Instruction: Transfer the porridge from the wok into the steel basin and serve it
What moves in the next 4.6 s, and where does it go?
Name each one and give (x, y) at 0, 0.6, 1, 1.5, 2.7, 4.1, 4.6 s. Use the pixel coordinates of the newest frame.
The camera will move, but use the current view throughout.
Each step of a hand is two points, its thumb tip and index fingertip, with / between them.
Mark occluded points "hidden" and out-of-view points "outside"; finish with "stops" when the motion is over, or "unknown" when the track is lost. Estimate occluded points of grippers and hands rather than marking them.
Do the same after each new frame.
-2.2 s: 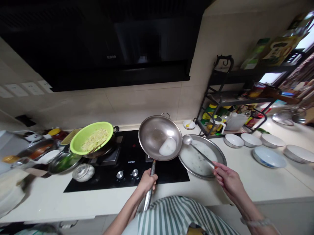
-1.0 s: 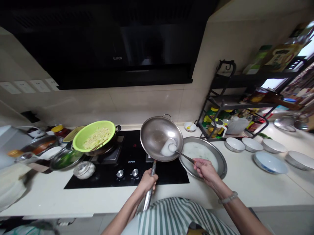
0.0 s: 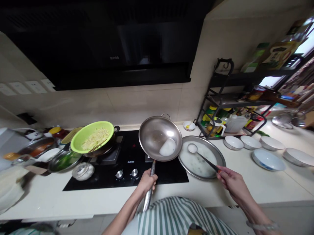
long steel ladle: (205, 159) (212, 160) (186, 151) (181, 153) (201, 158) (181, 155) (183, 156)
right hand: (218, 170)/(216, 167) (222, 175)/(219, 170) (195, 159)/(191, 156) (188, 158)/(187, 156) (214, 169)/(212, 165) (189, 161)/(187, 159) (192, 163)/(191, 160)

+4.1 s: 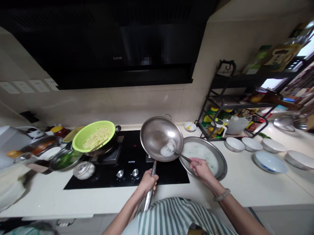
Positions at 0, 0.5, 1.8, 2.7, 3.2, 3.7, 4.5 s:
long steel ladle: (183, 156) (184, 157) (216, 165) (182, 155) (184, 156) (194, 158) (213, 159)
right hand: (190, 162)/(188, 160) (194, 164)/(192, 161) (226, 178)/(223, 174) (190, 161)/(187, 159) (194, 164)/(192, 160) (206, 168)/(204, 163) (223, 177)/(219, 170)

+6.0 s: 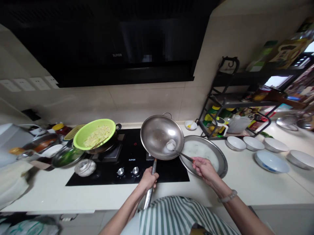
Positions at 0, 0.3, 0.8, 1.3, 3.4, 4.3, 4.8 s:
long steel ladle: (184, 155) (186, 155) (208, 157) (220, 159) (212, 165) (222, 170) (223, 171)
left hand: (157, 176)/(155, 172) (157, 176)/(155, 173) (157, 175)/(156, 172) (158, 176)/(156, 173) (161, 168)/(156, 170) (161, 174)/(156, 173) (157, 172)/(154, 169)
right hand: (193, 162)/(191, 158) (198, 164)/(196, 160) (221, 169)/(218, 166) (227, 180)/(223, 171) (226, 180)/(225, 174) (231, 188)/(227, 181) (234, 189)/(231, 184)

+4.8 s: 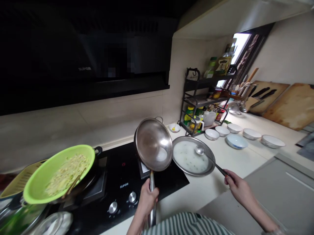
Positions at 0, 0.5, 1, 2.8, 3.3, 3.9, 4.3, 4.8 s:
steel wok with long handle: (154, 145) (171, 139) (186, 137) (189, 143) (180, 145) (169, 151) (172, 145) (181, 140)
long steel ladle: (213, 163) (214, 154) (211, 157) (206, 162) (207, 154) (198, 151) (201, 152) (210, 152)
left hand: (160, 189)/(155, 187) (175, 185)/(170, 182) (187, 180)/(183, 176) (188, 181)/(183, 179) (186, 187)/(179, 188) (176, 199)/(171, 195) (182, 197)/(176, 194) (193, 190)/(186, 181)
right hand: (226, 175)/(222, 172) (228, 166)/(221, 162) (219, 163)/(211, 159) (224, 173)/(215, 171) (223, 165)/(216, 164) (216, 163)/(209, 161) (217, 165)/(210, 162) (220, 161)/(214, 157)

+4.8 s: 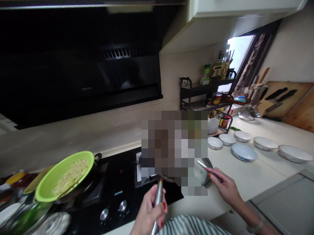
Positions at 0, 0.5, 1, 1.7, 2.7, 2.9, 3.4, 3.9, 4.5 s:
steel wok with long handle: (165, 150) (175, 146) (179, 145) (179, 149) (153, 155) (150, 157) (148, 157) stops
long steel ladle: (200, 164) (192, 165) (199, 169) (211, 174) (213, 171) (215, 175) (217, 179) (213, 183) (213, 174)
wide steel basin: (201, 172) (201, 172) (201, 172) (201, 172) (201, 172) (201, 172) (201, 172) (201, 172) (189, 168)
left hand: (169, 204)/(166, 194) (171, 197)/(168, 187) (176, 198)/(172, 187) (182, 196)/(176, 187) (145, 189)/(148, 184) (141, 190)/(144, 186) (134, 189)/(136, 180) (126, 188)/(131, 184) (182, 185)/(175, 179)
right hand: (210, 174)/(205, 170) (208, 180)/(201, 174) (216, 185)/(208, 179) (227, 188)/(219, 183) (228, 187)/(228, 187) (230, 189)/(231, 189) (233, 196)/(234, 195) (227, 200)/(230, 200) (229, 188)/(228, 188)

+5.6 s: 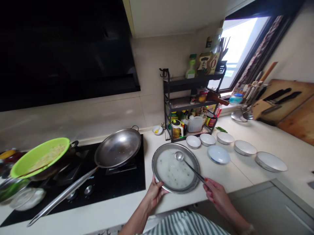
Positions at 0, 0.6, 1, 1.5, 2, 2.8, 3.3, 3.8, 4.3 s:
long steel ladle: (192, 168) (202, 169) (203, 167) (214, 170) (217, 169) (195, 164) (194, 163) (198, 166) (196, 166)
wide steel basin: (176, 168) (181, 164) (179, 164) (184, 161) stops
light blue bowl: (218, 155) (218, 155) (218, 155) (218, 155) (201, 162) (166, 177) (159, 185) (160, 182) (159, 181)
left hand: (166, 184)/(159, 170) (175, 180)/(168, 172) (175, 187)/(173, 181) (223, 156)/(218, 159) unknown
right hand: (204, 180)/(204, 183) (216, 176)/(216, 181) (218, 175)/(209, 173) (220, 171)/(210, 170) (222, 169)/(212, 168) (204, 168)/(198, 166) (206, 169)/(201, 164) (211, 168)/(208, 165) (210, 167)/(208, 165)

